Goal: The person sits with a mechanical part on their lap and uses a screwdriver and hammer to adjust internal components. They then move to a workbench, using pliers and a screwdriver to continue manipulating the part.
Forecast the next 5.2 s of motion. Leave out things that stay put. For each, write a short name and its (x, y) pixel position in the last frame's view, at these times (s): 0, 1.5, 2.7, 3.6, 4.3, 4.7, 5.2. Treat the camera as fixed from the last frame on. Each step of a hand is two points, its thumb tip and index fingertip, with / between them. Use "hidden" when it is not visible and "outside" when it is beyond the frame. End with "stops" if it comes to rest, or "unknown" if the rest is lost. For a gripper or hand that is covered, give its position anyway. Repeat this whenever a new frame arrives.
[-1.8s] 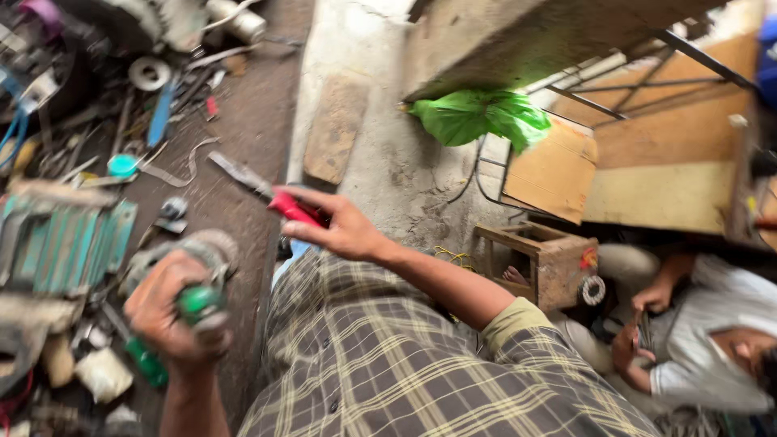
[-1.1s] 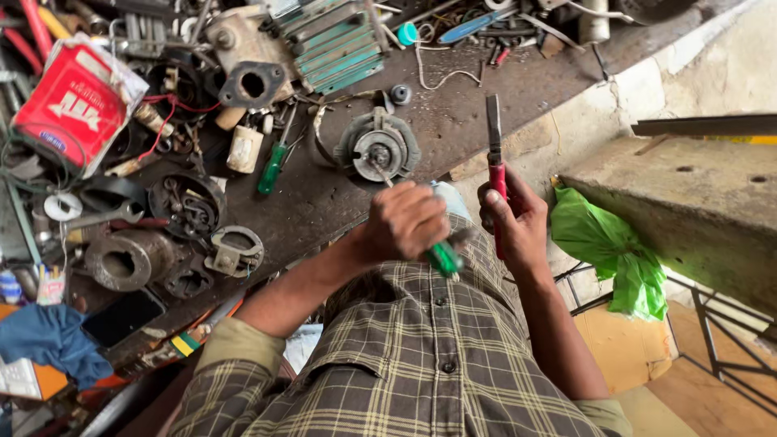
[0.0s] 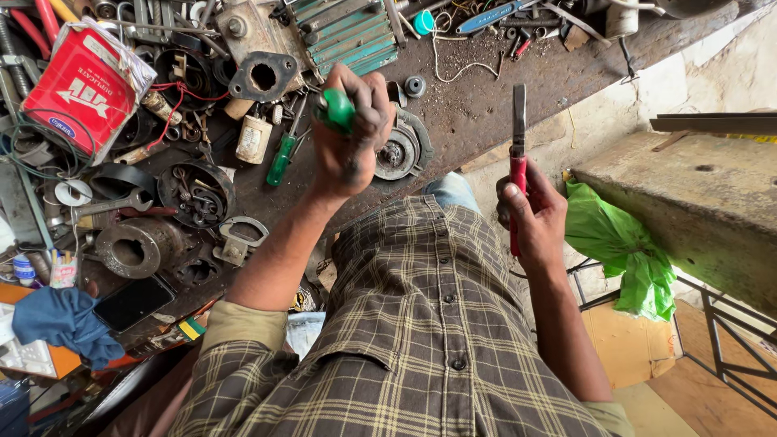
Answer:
large green-handled screwdriver: (340, 112) (433, 88) (437, 98) (451, 91) (468, 104) (473, 99) (477, 110)
red-handled pliers: (518, 164) (549, 57) (619, 32) outside (555, 77) (759, 18) (498, 88)
left hand: (377, 124)/(370, 113) (430, 123)/(434, 114) (429, 128)/(428, 118) (440, 127)/(438, 124) (451, 125)/(451, 122) (454, 137)/(452, 128) (455, 141)/(463, 127)
right hand: (508, 188)/(515, 156) (536, 120)/(578, 20) (563, 84)/(557, 47) (615, 77)/(604, 57) (584, 104)/(566, 87) (654, 68)/(630, 91) (500, 125)/(512, 93)

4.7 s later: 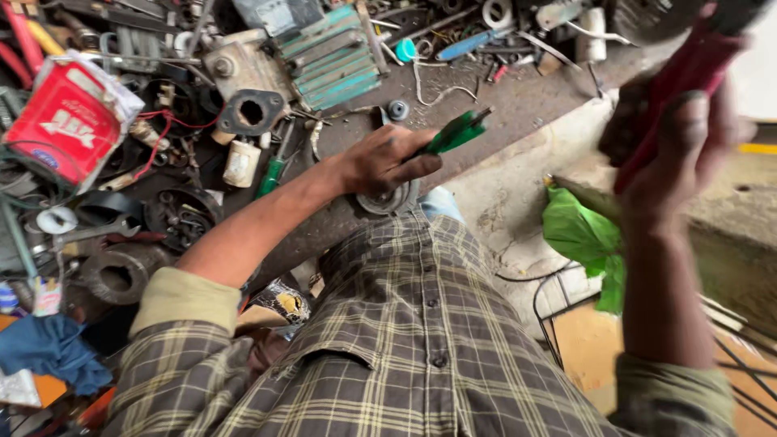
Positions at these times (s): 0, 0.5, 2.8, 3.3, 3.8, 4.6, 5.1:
large green-handled screwdriver: (449, 136) (453, 145) (458, 180) (473, 176) (489, 172) (427, 171) (434, 172)
red-handled pliers: (692, 73) (473, 119) (422, 116) stops
yellow-handled pliers: hidden hidden hidden hidden outside (505, 160) (511, 143)
red cardboard box: (70, 124) (70, 124) (70, 124) (49, 150) (16, 188) (121, 185) (121, 185)
left hand: (432, 172)/(431, 160) (433, 175)/(441, 159) (468, 185)/(471, 162) (481, 186)/(489, 171) (478, 183)/(468, 172) (424, 184)/(417, 153) (431, 176)/(421, 173)
right hand: (608, 110)/(590, 127) (477, 153)/(486, 123) unknown

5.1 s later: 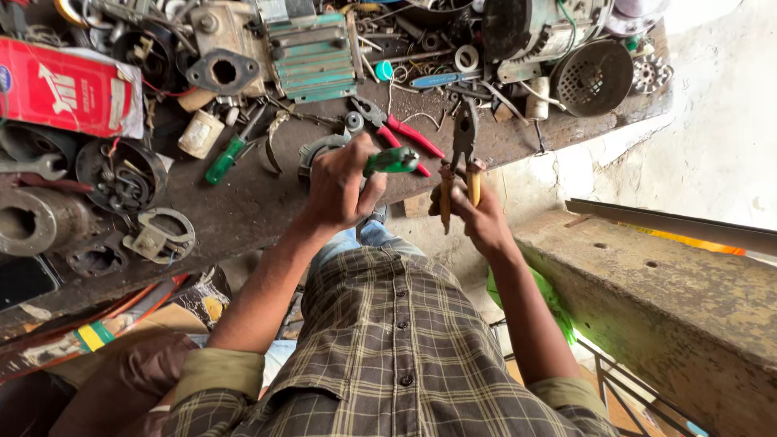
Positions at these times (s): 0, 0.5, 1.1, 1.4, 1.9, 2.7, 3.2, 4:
large green-handled screwdriver: (386, 161) (424, 173) (432, 171) (431, 180) (423, 186) (425, 188) (421, 177) (426, 173)
yellow-handled pliers: (463, 161) (532, 162) (504, 158) (537, 167) (618, 258) (547, 212) (568, 209) (604, 198)
left hand: (382, 163)/(374, 161) (408, 160)/(394, 159) (434, 159)/(423, 144) (433, 170)/(415, 167) (425, 172)/(407, 165) (418, 160)/(405, 167) (416, 163)/(409, 162) (425, 157)/(409, 166)
right hand: (454, 190)/(449, 171) (501, 202)/(505, 165) (435, 171)/(473, 133) (475, 177)/(510, 153) (509, 222)/(534, 205) (499, 230)/(517, 211) (530, 220)/(539, 211) (558, 208)/(581, 186)

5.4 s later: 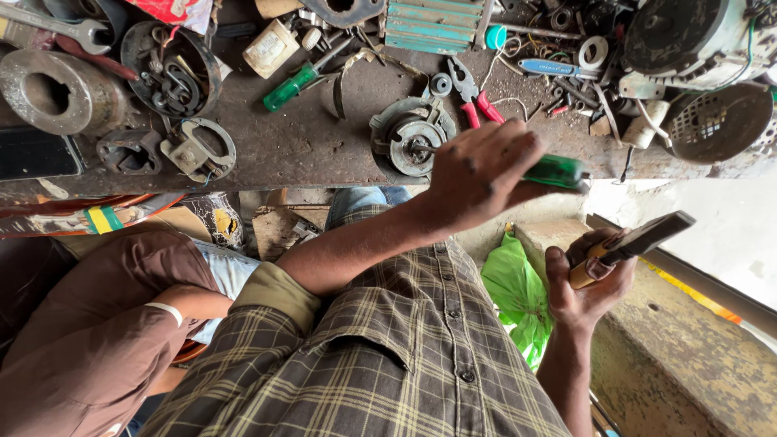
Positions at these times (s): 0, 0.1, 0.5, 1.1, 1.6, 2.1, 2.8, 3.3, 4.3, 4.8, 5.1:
large green-handled screwdriver: (540, 170) (531, 158) (532, 166) (535, 167) (535, 152) (522, 148) (531, 183) (396, 33) (366, 125) (354, 149) (362, 145)
yellow-handled pliers: (622, 249) (621, 245) (618, 242) (654, 220) (752, 218) (574, 170) (673, 216) (626, 215) (487, 134) (428, 82) (488, 84)
round metal motor assembly: (414, 138) (414, 138) (414, 138) (414, 138) (414, 138) (414, 138) (414, 138) (414, 138) (414, 138) (393, 126) (398, 127)
left hand: (562, 185)/(538, 148) (553, 178)/(528, 139) (543, 182)/(529, 136) (537, 153)/(518, 148) (524, 141)/(512, 143) (515, 117)/(509, 119) (544, 168)/(523, 155) (405, 53)/(435, 45) (387, 128)/(372, 129) (379, 143)/(363, 141) (397, 179)/(379, 100)
right hand: (553, 248)/(590, 240) (552, 247)/(588, 238) (552, 241)/(592, 231) (619, 224)/(654, 212) (630, 223)/(669, 210) (583, 191)/(616, 170) (588, 234)/(619, 211) (557, 236)/(590, 222) (436, 175)/(459, 146) (410, 126)/(424, 90) (461, 122)/(492, 103)

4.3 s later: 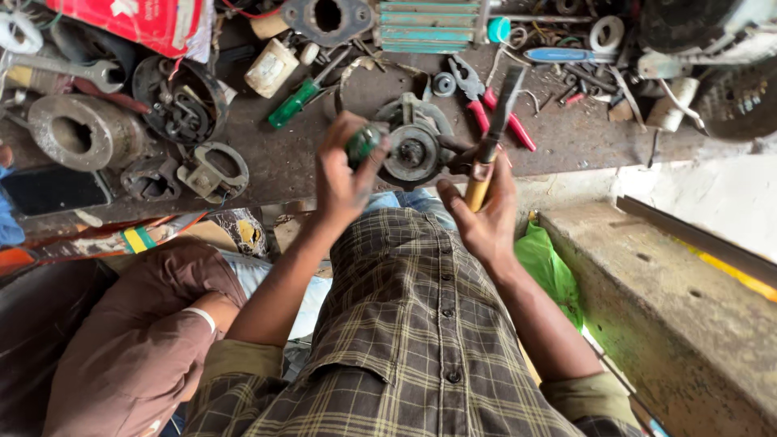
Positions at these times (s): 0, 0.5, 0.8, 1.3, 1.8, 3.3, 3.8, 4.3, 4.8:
large green-handled screwdriver: (367, 143) (357, 168) (363, 165) (367, 169) (329, 214) (359, 241) (348, 229) (325, 221) (315, 200)
yellow-handled pliers: (490, 143) (427, 97) (493, 87) (467, 107) stops
round metal motor assembly: (412, 146) (392, 143) (396, 146) (402, 147) (410, 178) (426, 228) (415, 214) (393, 197) (371, 173)
left hand: (387, 146)/(373, 146) (381, 160)/(366, 158) (401, 196)/(376, 119) (412, 185)/(392, 104) (388, 244)/(375, 129) (402, 291)/(408, 175) (395, 276)/(400, 161) (372, 259)/(371, 141) (367, 225)/(350, 117)
right hand: (441, 188)/(463, 157) (411, 141)/(422, 104) (467, 126)/(499, 104) (447, 155)/(466, 102) (434, 209)/(443, 178) (400, 227)/(395, 184) (393, 210)/(385, 171) (397, 194)/(388, 162) (483, 187)/(477, 170)

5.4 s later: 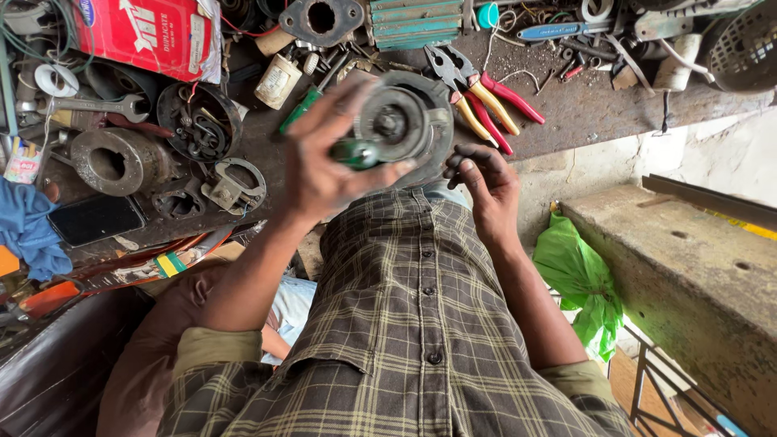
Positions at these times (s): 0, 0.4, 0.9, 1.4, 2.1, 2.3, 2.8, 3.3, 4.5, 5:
large green-handled screwdriver: (354, 153) (383, 157) (327, 96) (349, 80) (484, 232) (477, 229) (489, 215) (486, 218) (355, 93) (365, 93)
yellow-handled pliers: (467, 92) (467, 92) (467, 92) (467, 92) (467, 92) (467, 92) (467, 92) (466, 89) (527, 118) (499, 130)
left hand: (400, 171)/(377, 84) (419, 171)/(393, 105) (333, 128)/(366, 94) (346, 116)/(376, 82) (522, 223)/(499, 208) (499, 223)/(484, 200) (511, 213)/(499, 187) (495, 224)/(487, 194) (392, 98)/(385, 101) (398, 101)/(393, 103)
right hand: (465, 164)/(460, 149) (469, 165)/(467, 150) (448, 156)/(453, 133) (425, 163)/(436, 138) (413, 162)/(415, 101) (420, 157)/(420, 104) (442, 145)/(422, 107) (468, 132)/(492, 85) (499, 166)/(523, 144) (479, 173)/(505, 148)

